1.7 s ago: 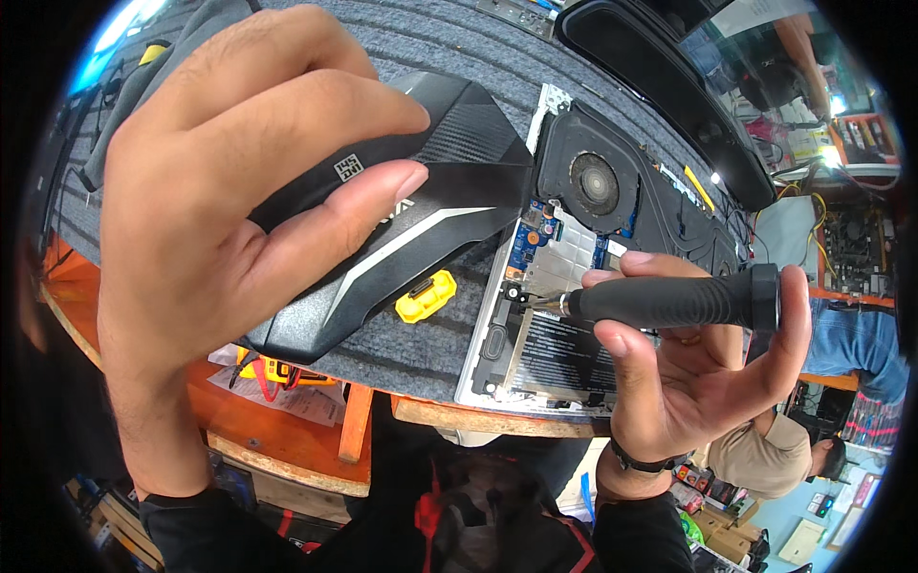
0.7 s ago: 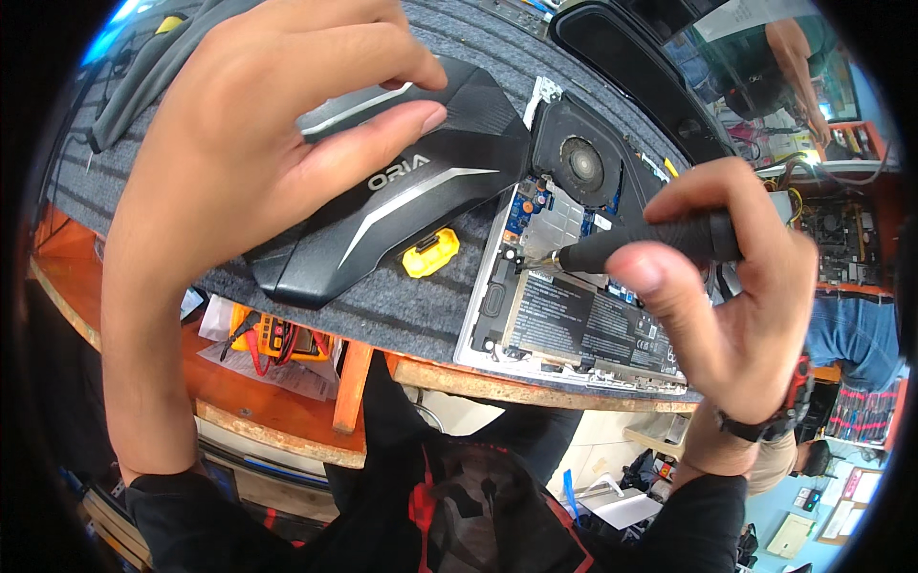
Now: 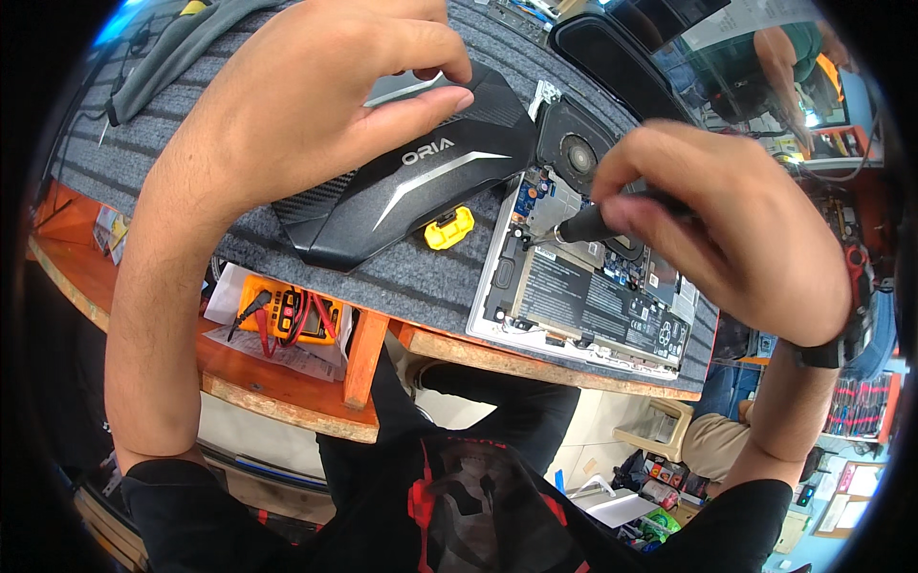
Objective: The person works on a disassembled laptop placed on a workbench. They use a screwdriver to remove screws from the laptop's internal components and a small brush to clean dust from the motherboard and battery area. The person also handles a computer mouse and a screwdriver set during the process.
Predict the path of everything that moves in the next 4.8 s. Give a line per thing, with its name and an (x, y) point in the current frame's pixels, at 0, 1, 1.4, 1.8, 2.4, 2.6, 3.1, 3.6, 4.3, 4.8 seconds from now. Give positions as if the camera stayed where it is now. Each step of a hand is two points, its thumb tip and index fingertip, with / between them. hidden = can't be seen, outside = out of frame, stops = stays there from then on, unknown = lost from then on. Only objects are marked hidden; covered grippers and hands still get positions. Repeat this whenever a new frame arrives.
black precision screwdriver: (591, 223) (591, 227) (620, 221) (664, 208) (743, 301) (714, 336) (702, 343) (707, 333) (722, 336) hidden
black ORIA screwdriver set case with yellow latch: (409, 169) (452, 149) (364, 56) (323, 71) stops
left hand: (448, 101)/(449, 72) (406, 209)/(461, 90) (368, 90)/outside (499, 233)/(512, 199) (498, 19)/(499, 8) outside (471, 4)/outside (577, 218)/(603, 167) (540, 346)/(587, 297) (539, 336)/(592, 292)
right hand: (650, 225)/(626, 195) (640, 242)/(622, 195) (627, 245)/(621, 196) (673, 234)/(668, 196) (753, 317)/(753, 306) (717, 342)/(717, 336) (704, 352)/(705, 341) (706, 351)/(718, 339) (646, 366)/(669, 316) (649, 363)/(670, 315)

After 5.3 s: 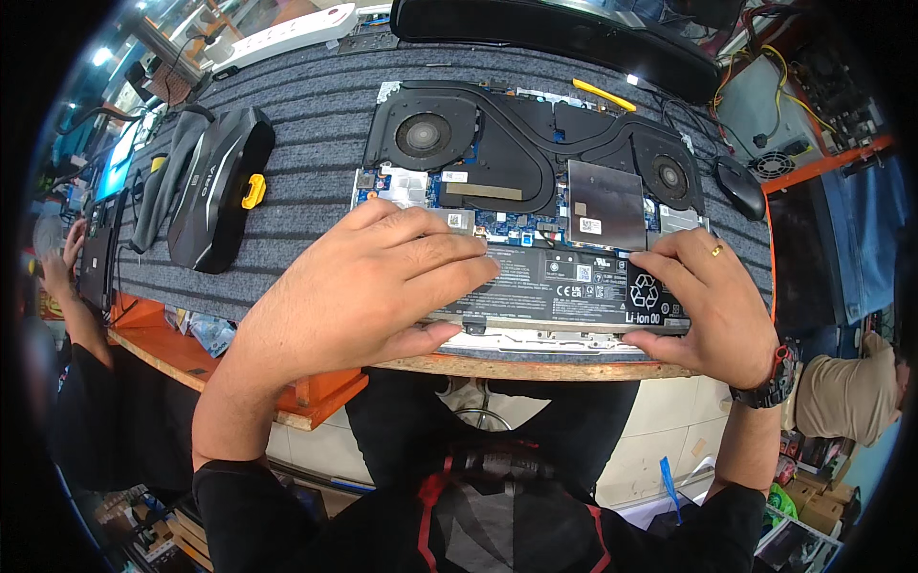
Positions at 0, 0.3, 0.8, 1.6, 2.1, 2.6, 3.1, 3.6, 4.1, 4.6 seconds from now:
black precision screwdriver: hidden hidden hidden hidden (734, 268) (767, 279) (735, 160) (718, 225) (610, 233) (586, 212)
left hand: (441, 330)/(489, 267) (437, 325)/(491, 254) (435, 326)/(497, 253) (394, 334)/(404, 251) (400, 347)/(404, 265) (377, 295)/(383, 225) (369, 294)/(367, 228) (381, 360)/(399, 297) (408, 342)/(445, 321) (415, 344)/(449, 319)
right hand: (643, 335)/(647, 259) (640, 335)/(647, 257) (639, 336)/(645, 259) (641, 346)/(645, 265) (725, 315)/(742, 274) (768, 299)/(773, 266) (758, 138)/(744, 64) (728, 195)/(768, 90) (618, 235)/(685, 116) (560, 237)/(614, 156)

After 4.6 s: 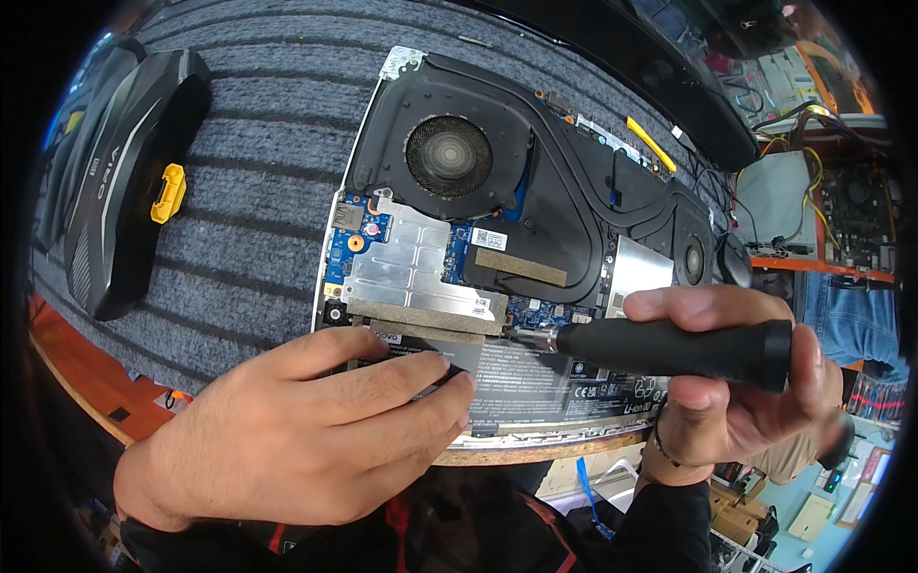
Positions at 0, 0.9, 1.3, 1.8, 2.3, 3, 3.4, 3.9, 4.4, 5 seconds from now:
black precision screwdriver: (660, 348) (589, 327) (581, 338) (609, 326) (660, 343) (767, 241) (764, 259) (746, 268) (725, 336) (725, 336)
black Li-ion laptop battery: (542, 387) (542, 387) (542, 387) (542, 387) (542, 387) (542, 387) (542, 387) (542, 387) (542, 387) (567, 379)
left hand: (408, 445)/(453, 420) (407, 442)/(454, 417) (416, 442)/(440, 413) (415, 406)/(426, 381) (436, 364)/(449, 324) outside outside (455, 139)/(467, 72) (466, 429)/(514, 365) (477, 421)/(527, 369)
right hand: (663, 423)/(751, 354) (659, 351)/(634, 286) (624, 357)/(630, 306) (659, 359)/(617, 321) (735, 396)/(732, 378) (771, 259)/(782, 244) (769, 274)/(781, 260) (762, 298)/(768, 285) (694, 387)/(726, 362) (644, 414)/(676, 360)

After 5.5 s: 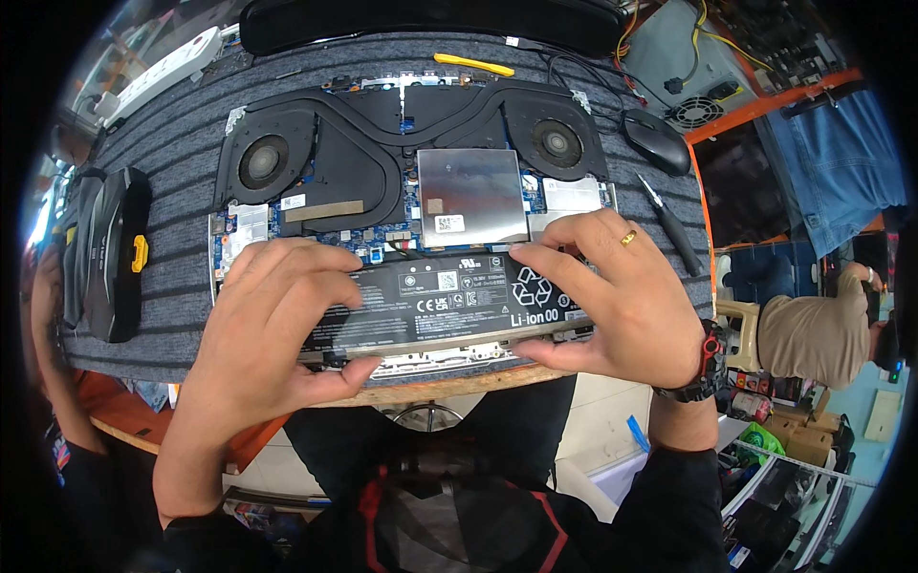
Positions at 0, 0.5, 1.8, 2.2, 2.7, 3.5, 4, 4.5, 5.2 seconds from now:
black Li-ion laptop battery: (423, 301) (418, 302) (435, 338) (437, 335) (432, 350) (428, 322) (438, 325) (447, 299) (447, 294)
left hand: (354, 356)/(343, 302) (362, 357)/(341, 306) (358, 398)/(305, 368) (368, 396)/(313, 361) (355, 395)/(297, 353) (341, 390)/(288, 342) (346, 388)/(292, 338) (331, 361)/(291, 312) (336, 357)/(285, 313)
right hand: (537, 338)/(534, 255) (532, 337)/(529, 248) (571, 369)/(612, 275) (575, 369)/(625, 273) (633, 316)/(641, 270) (593, 347)/(610, 260) (598, 341)/(610, 264) (610, 317)/(618, 255) (609, 315)/(617, 254)

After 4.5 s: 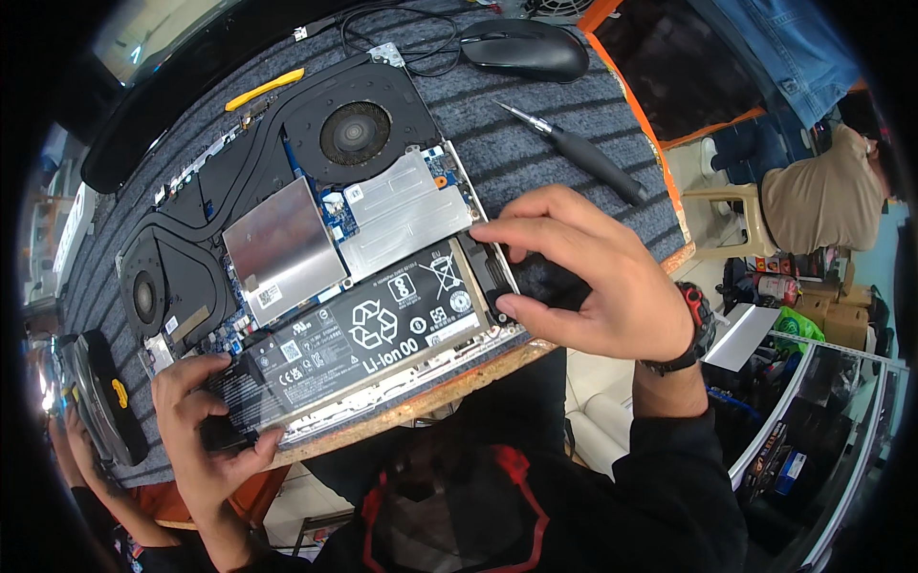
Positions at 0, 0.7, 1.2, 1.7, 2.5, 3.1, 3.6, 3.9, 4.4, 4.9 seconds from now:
black Li-ion laptop battery: (333, 344) (336, 342) (312, 362) (281, 377) (281, 386) (283, 382) stops
left hand: (268, 428)/(213, 411) (272, 423)/(210, 412) (281, 424)/(222, 416) (292, 426)/(241, 370) (303, 428)/(256, 380) (305, 425)/(260, 376) (305, 425)/(260, 375) (305, 433)/(249, 370) (315, 427)/(243, 344) (315, 422)/(241, 339)
right hand: (514, 307)/(489, 233) (507, 309)/(486, 232) (488, 334)/(450, 262) (311, 340)/(282, 324) (281, 321)/(274, 312) (273, 323)/(270, 306) (281, 325)/(275, 314) (276, 305)/(270, 295) (288, 318)/(273, 315) (289, 318)/(276, 314)

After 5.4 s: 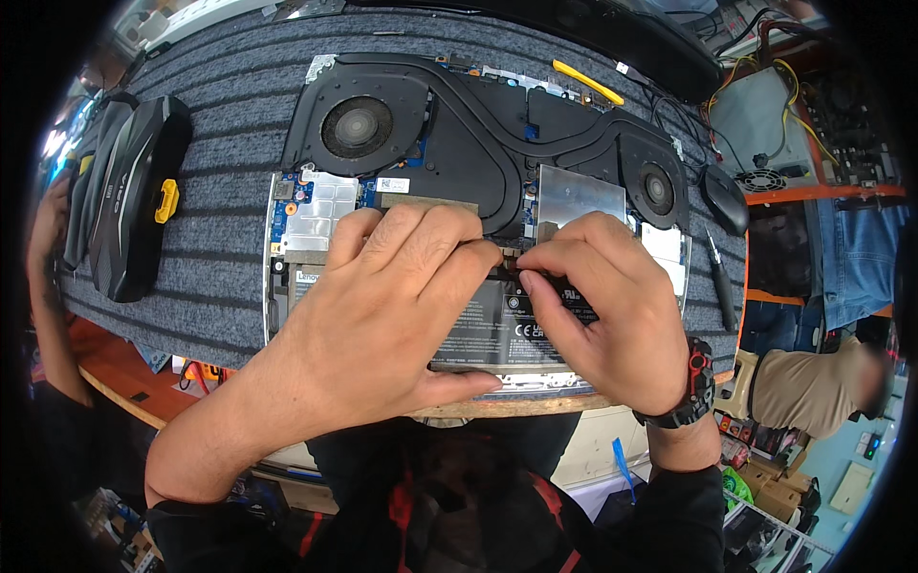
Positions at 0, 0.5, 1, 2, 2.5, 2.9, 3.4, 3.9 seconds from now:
left hand: (483, 382)/(483, 259) (483, 383)/(485, 262) (485, 382)/(490, 260) (485, 377)/(491, 267) (487, 377)/(495, 261) (487, 379)/(495, 257) (469, 381)/(472, 263) (437, 377)/(454, 275)
right hand: (541, 285)/(541, 267) (540, 280)/(542, 265) (542, 278)/(543, 265) (535, 287)/(542, 268) (526, 286)/(533, 268) (528, 279)/(532, 250) (526, 262)/(530, 243) (626, 348)/(643, 287)

